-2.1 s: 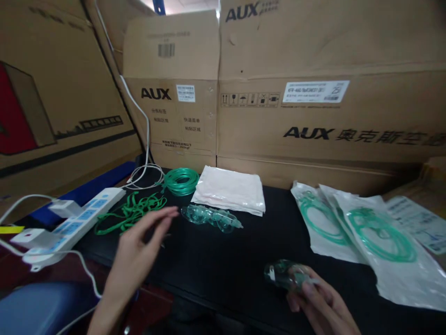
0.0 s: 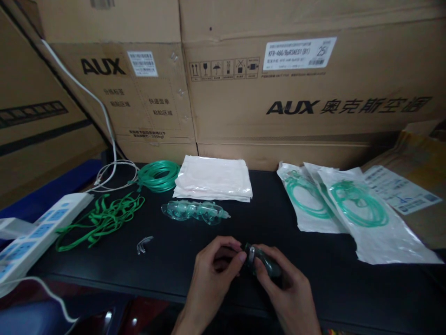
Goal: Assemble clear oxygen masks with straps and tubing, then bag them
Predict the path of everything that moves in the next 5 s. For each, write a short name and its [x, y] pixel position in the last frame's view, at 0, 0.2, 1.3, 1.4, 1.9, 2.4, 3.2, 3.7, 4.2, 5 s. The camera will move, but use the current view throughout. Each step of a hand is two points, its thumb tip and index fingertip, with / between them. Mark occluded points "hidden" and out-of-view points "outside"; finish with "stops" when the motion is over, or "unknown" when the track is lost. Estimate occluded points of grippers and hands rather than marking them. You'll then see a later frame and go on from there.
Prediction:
clear oxygen mask: [263, 262] [265, 261] [259, 259] [259, 259] [256, 260] [259, 264] [264, 271] [264, 274] [263, 276] [258, 273]
metal nose clip: [251, 255] [252, 252] [249, 247] [249, 247] [248, 247] [250, 254] [249, 262] [247, 267] [247, 273] [238, 268]
left hand: [244, 255]/[242, 251] [246, 260]/[250, 259] [248, 254]/[249, 260] [248, 254]/[249, 260] [248, 251]/[249, 258] [249, 256]/[252, 263] [248, 270]/[253, 257] [242, 281]/[251, 256] [243, 285]/[254, 262] [236, 277]/[243, 260]
right hand: [255, 260]/[251, 252] [256, 259]/[251, 251] [254, 260]/[248, 249] [255, 259]/[249, 249] [252, 259]/[247, 249] [257, 263]/[248, 254] [260, 264]/[256, 258] [257, 283]/[251, 258] [258, 283]/[254, 270] [255, 283]/[250, 260]

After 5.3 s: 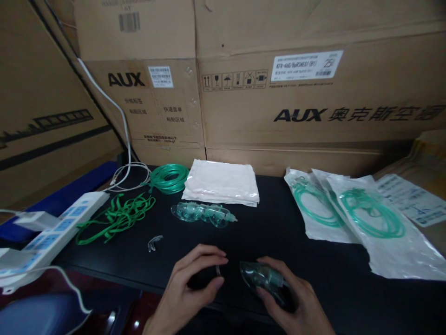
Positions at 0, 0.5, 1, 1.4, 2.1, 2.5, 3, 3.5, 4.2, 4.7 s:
clear oxygen mask: [262, 278] [261, 278] [261, 279] [260, 280] [258, 280] [254, 248] [226, 215] [218, 215] [221, 221] [221, 221]
metal nose clip: [218, 271] [200, 268] [195, 265] [165, 247] [154, 244] hidden hidden hidden hidden hidden
white and clear packaging bag: [387, 230] [387, 230] [387, 230] [387, 230] [387, 230] [387, 230] [387, 230] [387, 230] [387, 230] [374, 215]
coil of green tubing: [373, 216] [373, 216] [373, 216] [373, 216] [373, 216] [373, 216] [373, 216] [373, 216] [373, 216] [362, 207]
left hand: [220, 277]/[228, 264] [201, 278]/[205, 248] [196, 270]/[203, 261] [167, 254]/[171, 238] [159, 249]/[157, 229] [181, 233]/[187, 219] [215, 217]/[223, 209] [215, 217]/[222, 208] [219, 223]/[227, 221] [319, 300]/[327, 298]
right hand: [260, 288]/[256, 263] [260, 289]/[255, 266] [261, 291]/[256, 265] [260, 290]/[257, 264] [259, 289]/[255, 264] [256, 256]/[254, 236] [236, 220]/[232, 206] [233, 221]/[222, 206] [320, 234]/[312, 228] [370, 214]/[366, 218]

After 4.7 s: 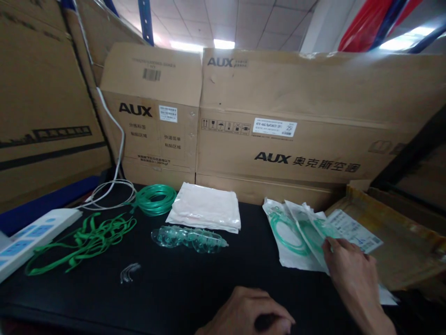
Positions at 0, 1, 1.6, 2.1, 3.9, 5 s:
white and clear packaging bag: [330, 244] [265, 230] [273, 241] [271, 253] [209, 208] [207, 205]
coil of green tubing: [322, 236] [259, 220] [272, 234] [275, 249] [281, 312] [266, 285]
clear oxygen mask with green strap: [316, 228] [251, 208] [263, 219] [268, 236] [261, 288] [259, 295]
left hand: [290, 327]/[297, 326] [261, 230]/[258, 219] [273, 250]/[268, 236] [253, 232]/[258, 237] [218, 209]/[218, 197] [276, 325]/[264, 291]
right hand: [328, 243]/[326, 247] [308, 268]/[304, 262] [305, 282]/[294, 258] [299, 319]/[288, 280] [305, 312]/[291, 294] [273, 312]/[265, 303]

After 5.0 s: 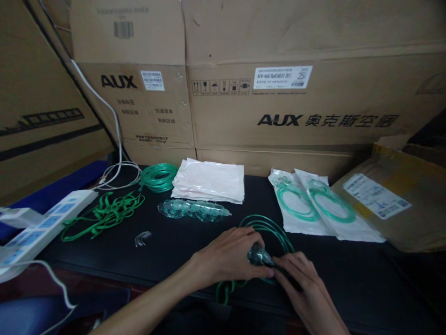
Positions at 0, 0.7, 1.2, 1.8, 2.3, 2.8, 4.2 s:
coil of green tubing: [266, 248] [265, 247] [265, 249] [265, 252] [265, 253] [265, 260] [263, 259]
clear oxygen mask with green strap: [259, 256] [256, 259] [253, 258] [254, 261] [213, 244] [204, 239] [200, 241]
left hand: [275, 280]/[264, 253] [266, 267]/[267, 259] [264, 263]/[265, 263] [262, 268]/[264, 259] [225, 241]/[227, 235] [216, 237]/[219, 228] [269, 295]/[275, 282]
right hand: [273, 269]/[266, 262] [274, 271]/[267, 272] [273, 271]/[268, 270] [271, 271]/[268, 269] [270, 271]/[266, 267] [273, 293]/[260, 272] [277, 296]/[278, 291]

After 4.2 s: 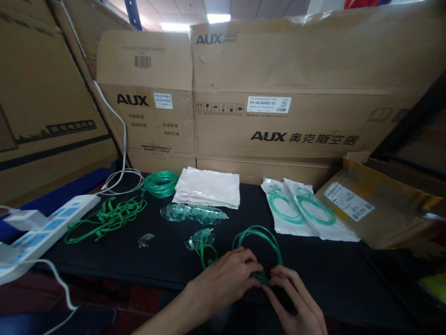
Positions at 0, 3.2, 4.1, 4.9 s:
coil of green tubing: [257, 255] [161, 180] stops
clear oxygen mask with green strap: [201, 241] [201, 241] [232, 239] [242, 243]
left hand: [262, 287]/[268, 277] [186, 232]/[188, 225] [229, 245]/[233, 224] [233, 252]/[238, 238]
right hand: [269, 286]/[270, 283] [241, 261]/[236, 250] [237, 248]/[234, 228] [242, 243]/[242, 234]

